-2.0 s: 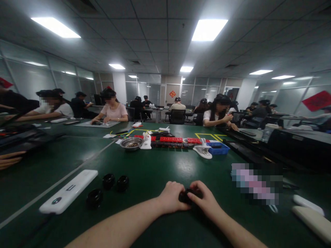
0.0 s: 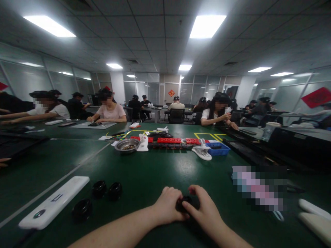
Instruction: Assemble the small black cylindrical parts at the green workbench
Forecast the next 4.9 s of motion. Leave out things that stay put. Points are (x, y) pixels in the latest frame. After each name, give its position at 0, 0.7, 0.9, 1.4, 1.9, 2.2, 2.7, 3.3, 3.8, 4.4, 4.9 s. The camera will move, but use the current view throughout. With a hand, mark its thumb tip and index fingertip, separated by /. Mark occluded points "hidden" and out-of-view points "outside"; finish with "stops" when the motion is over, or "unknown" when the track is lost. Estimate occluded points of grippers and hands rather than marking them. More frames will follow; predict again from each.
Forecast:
small black cylindrical assembly: (187, 203) (186, 203) (184, 203) (187, 203) (187, 201) (186, 202) (186, 204) (183, 213) stops
left hand: (187, 218)/(180, 204) (188, 217)/(182, 204) (187, 216)/(181, 203) (187, 215)/(182, 205) (187, 214)/(182, 205) (188, 215)/(182, 204) (187, 214)/(182, 204) (185, 225)/(179, 216) (185, 228)/(179, 216) stops
right hand: (186, 202)/(187, 191) (186, 205)/(185, 200) (188, 204)/(185, 187) (186, 204)/(188, 187) (186, 203)/(188, 195) (190, 200)/(185, 191) (188, 204)/(186, 190) (182, 218)/(184, 208) (185, 217)/(182, 212) (191, 224)/(177, 203) (189, 219)/(183, 192)

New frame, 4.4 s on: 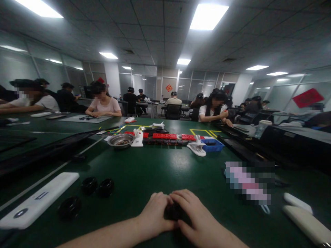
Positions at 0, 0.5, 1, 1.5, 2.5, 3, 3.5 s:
right hand: (182, 220)/(169, 200) (181, 215)/(176, 189) (178, 212)/(179, 188) (176, 210)/(180, 200) (177, 211)/(180, 205) (178, 211)/(181, 204) (179, 213)/(183, 207)

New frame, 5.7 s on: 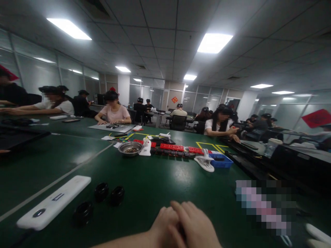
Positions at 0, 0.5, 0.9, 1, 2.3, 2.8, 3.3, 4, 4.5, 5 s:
left hand: (189, 241)/(185, 233) (184, 243)/(180, 231) (185, 243)/(179, 232) (186, 245)/(179, 231) outside/(180, 230) outside/(180, 231) (187, 246)/(179, 230) (189, 244)/(179, 234) unknown
right hand: (169, 226)/(168, 205) (188, 233)/(182, 213) (188, 230)/(187, 227) (190, 235)/(185, 224) unknown

